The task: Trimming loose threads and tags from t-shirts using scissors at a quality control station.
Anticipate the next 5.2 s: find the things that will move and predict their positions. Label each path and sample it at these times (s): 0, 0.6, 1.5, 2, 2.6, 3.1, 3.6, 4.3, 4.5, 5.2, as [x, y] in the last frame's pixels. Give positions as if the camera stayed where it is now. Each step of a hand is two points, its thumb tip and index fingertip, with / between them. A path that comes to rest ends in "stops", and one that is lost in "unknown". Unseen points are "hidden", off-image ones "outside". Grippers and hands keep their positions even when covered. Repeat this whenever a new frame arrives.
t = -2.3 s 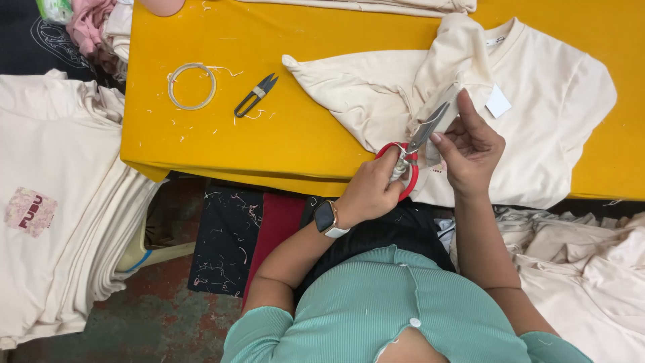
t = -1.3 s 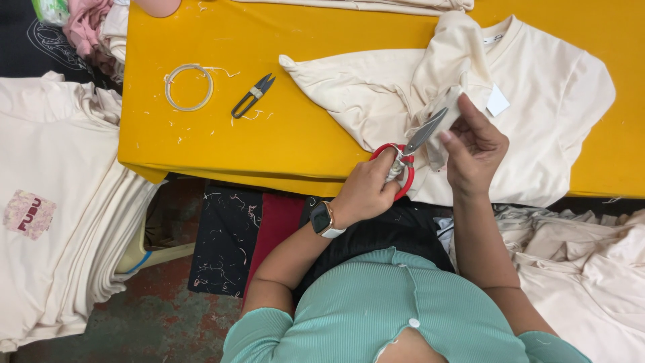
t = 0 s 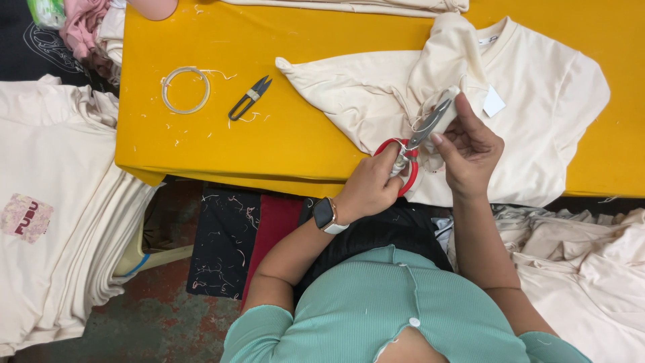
red-handled scissors: [408, 149] [395, 154] [402, 150] [401, 147] [398, 156] [399, 163] [392, 161] [395, 155] [394, 160] [402, 150]
left hand: [395, 180]/[404, 158] [383, 184]/[386, 165] [389, 180]/[398, 154] [390, 177]/[395, 148] [386, 184]/[391, 161] [387, 189]/[394, 164] [380, 189]/[386, 164] [382, 184]/[388, 161] [379, 190]/[385, 166] [388, 178]/[397, 152]
right hand: [434, 135]/[463, 99] [436, 129]/[462, 94] [432, 132]/[464, 94] [426, 137]/[461, 98] [441, 128]/[469, 96] [428, 129]/[460, 94] [427, 131]/[459, 96] [435, 129]/[472, 91] [435, 129]/[473, 90] [427, 136]/[459, 98]

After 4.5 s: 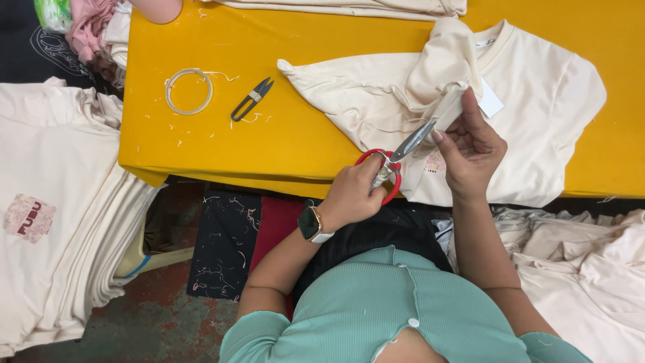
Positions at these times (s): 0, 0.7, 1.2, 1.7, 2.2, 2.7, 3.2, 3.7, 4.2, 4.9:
red-handled scissors: [393, 160] [401, 150] [403, 147] [399, 142] [400, 140] [397, 139] [369, 63] [210, 74] stops
cream t-shirt with tag: [469, 111] [468, 111] [468, 111] [469, 112] [467, 111] [465, 110] [468, 111] [416, 95] [422, 103] [437, 100]
left hand: [378, 190]/[384, 167] [388, 179]/[396, 153] [392, 176]/[397, 151] [385, 173]/[387, 146] [386, 173]/[390, 147] [385, 173]/[390, 148] [381, 99]/[384, 52] [207, 86]/[196, 81] [519, 73]/[520, 73] [505, 7]/[495, 9]
right hand: [434, 130]/[470, 91] [426, 137]/[457, 100] [422, 139]/[454, 101] [419, 140]/[456, 99] [427, 133]/[451, 102] [426, 132]/[444, 101] [448, 128]/[468, 109] [572, 89]/[583, 79] [620, 94]/[628, 99] outside

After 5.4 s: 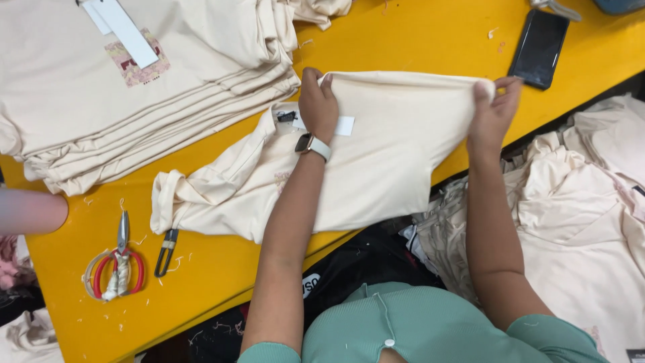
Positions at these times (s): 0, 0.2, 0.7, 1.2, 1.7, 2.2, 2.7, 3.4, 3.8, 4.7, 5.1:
left hand: [324, 73]/[320, 76] [328, 73]/[323, 73] [344, 79]/[334, 69] [346, 81]/[337, 71] [346, 88]/[340, 76] [347, 88]/[340, 79] stops
right hand: [483, 84]/[496, 85] [470, 90]/[479, 93] [515, 65]/[546, 49] [556, 54]/[559, 51] [555, 74]/[587, 39] [550, 65]/[583, 38] [546, 58]/[579, 35] [581, 35]/[557, 28] [581, 34]/[569, 17] [572, 36]/[554, 20] [573, 36]/[556, 17]

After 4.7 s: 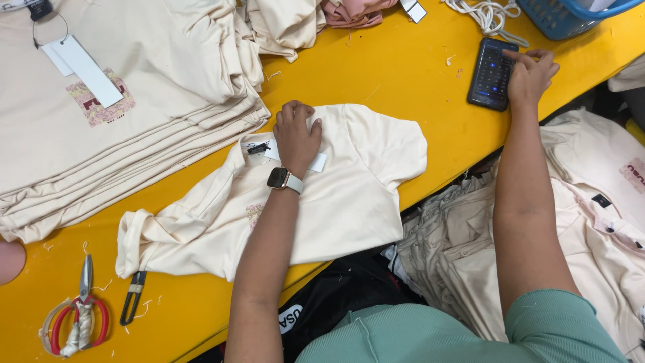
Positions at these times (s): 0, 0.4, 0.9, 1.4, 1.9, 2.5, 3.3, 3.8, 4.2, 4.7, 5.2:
black smartphone: [493, 74] [493, 73] [502, 61] [503, 61] [502, 69] stops
left hand: [317, 122]/[312, 115] [318, 122]/[312, 115] [318, 122]/[312, 116] [318, 124]/[312, 116] [319, 124]/[312, 117] [312, 114]/[308, 100] [242, 192]/[279, 191] [274, 229]/[265, 209] [325, 253]/[317, 255] [288, 234]/[280, 219] [295, 248]/[292, 240]
right hand: [521, 66]/[503, 51] [522, 65]/[505, 49] [532, 49]/[516, 33] [525, 60]/[509, 39] [518, 82]/[550, 32] [520, 74]/[537, 57] [410, 167]/[389, 151] [340, 187]/[326, 175] [331, 188]/[331, 185] [329, 242]/[345, 244] [386, 224]/[368, 213]

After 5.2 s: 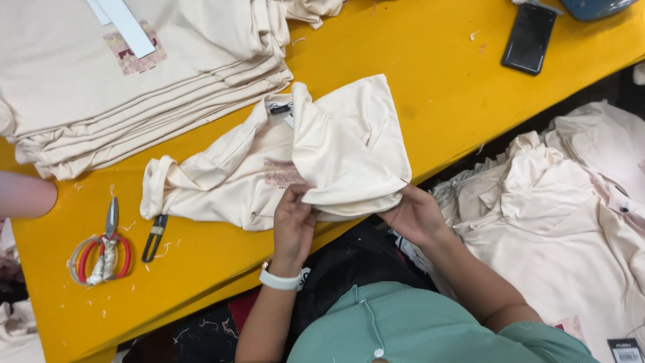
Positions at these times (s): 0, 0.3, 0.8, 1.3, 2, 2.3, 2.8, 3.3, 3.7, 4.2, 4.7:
red-handled scissors: [109, 243] [109, 243] [109, 243] [109, 243] [109, 243] [118, 249] [95, 240] [295, 213] [320, 208] [332, 201] [332, 200]
cream t-shirt with tag: [302, 161] [298, 160] [296, 161] [315, 164] [311, 154] [296, 160] [290, 161] [295, 162] stops
left hand: [308, 199]/[306, 191] [277, 182]/[275, 156] [277, 191]/[271, 159] [304, 223]/[305, 198] [196, 225]/[198, 207] [130, 245]/[113, 249] [123, 258]/[92, 248] [308, 227]/[292, 206] [327, 229]/[317, 209] [332, 231]/[322, 201] [330, 231]/[326, 204]
right hand: [398, 183]/[381, 173] [413, 145]/[405, 147] [423, 143]/[402, 132] [436, 144]/[426, 186] [390, 161]/[384, 100] [330, 181]/[347, 144] [326, 182]/[326, 142] [339, 173]/[343, 137] [350, 175]/[357, 142] stops

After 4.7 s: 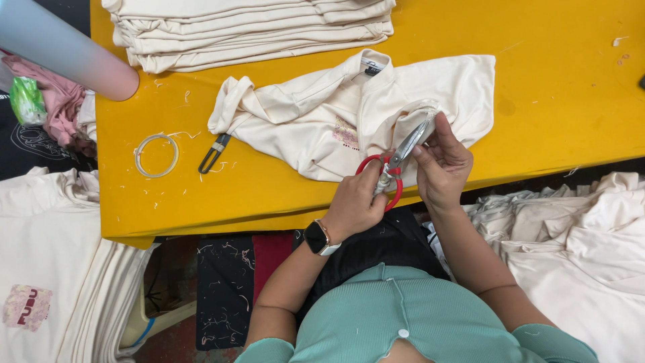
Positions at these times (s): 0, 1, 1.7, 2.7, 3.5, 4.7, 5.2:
red-handled scissors: [391, 167] [390, 166] [394, 164] [388, 166] [356, 150] [368, 126] [378, 147]
left hand: [381, 196]/[386, 169] [381, 195]/[386, 166] [384, 194]/[386, 162] [384, 192]/[392, 167] [385, 166]/[369, 147] [394, 142]/[379, 118] [402, 162]/[387, 148]
right hand: [414, 150]/[443, 118] [420, 144]/[446, 113] [416, 148]/[441, 114] [409, 152]/[437, 117] [430, 153]/[436, 135] [451, 147]/[459, 88] [517, 123]/[545, 60]

